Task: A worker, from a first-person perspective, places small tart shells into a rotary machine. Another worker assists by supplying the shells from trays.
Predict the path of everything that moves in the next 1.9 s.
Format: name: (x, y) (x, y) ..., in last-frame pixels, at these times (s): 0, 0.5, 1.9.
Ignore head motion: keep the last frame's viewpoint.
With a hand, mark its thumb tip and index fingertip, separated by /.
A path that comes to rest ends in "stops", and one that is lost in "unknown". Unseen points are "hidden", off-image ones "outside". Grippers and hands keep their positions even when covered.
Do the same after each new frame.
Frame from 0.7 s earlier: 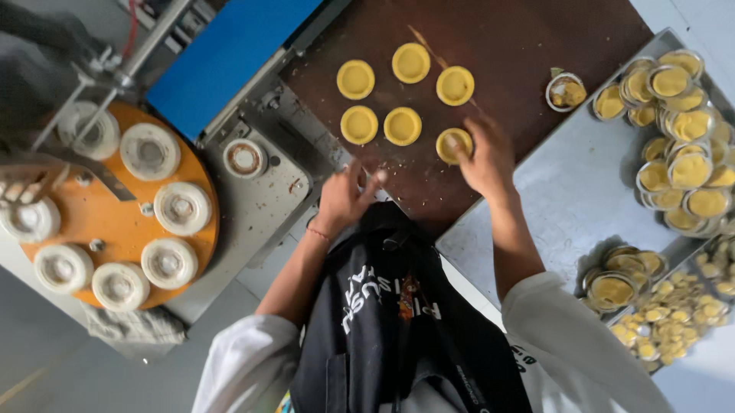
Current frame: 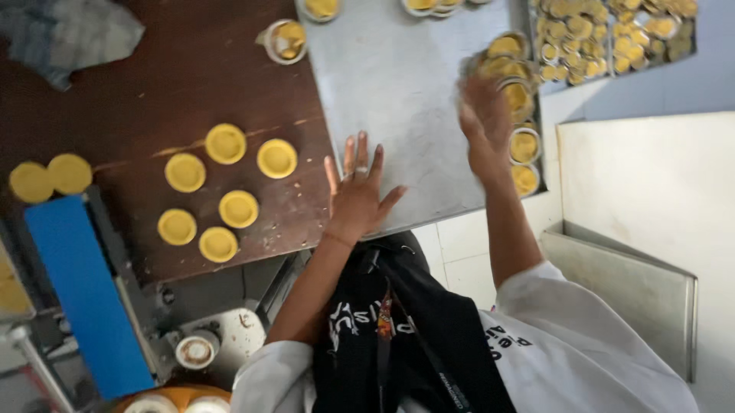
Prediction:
bunch of metal tart tins with dough: (496, 78) (437, 120) (265, 238)
left hand: (403, 188)/(380, 148) (398, 183)/(379, 147) (235, 361)/(238, 331)
right hand: (464, 112)/(486, 76) (430, 144)/(430, 94) (288, 225)/(250, 205)

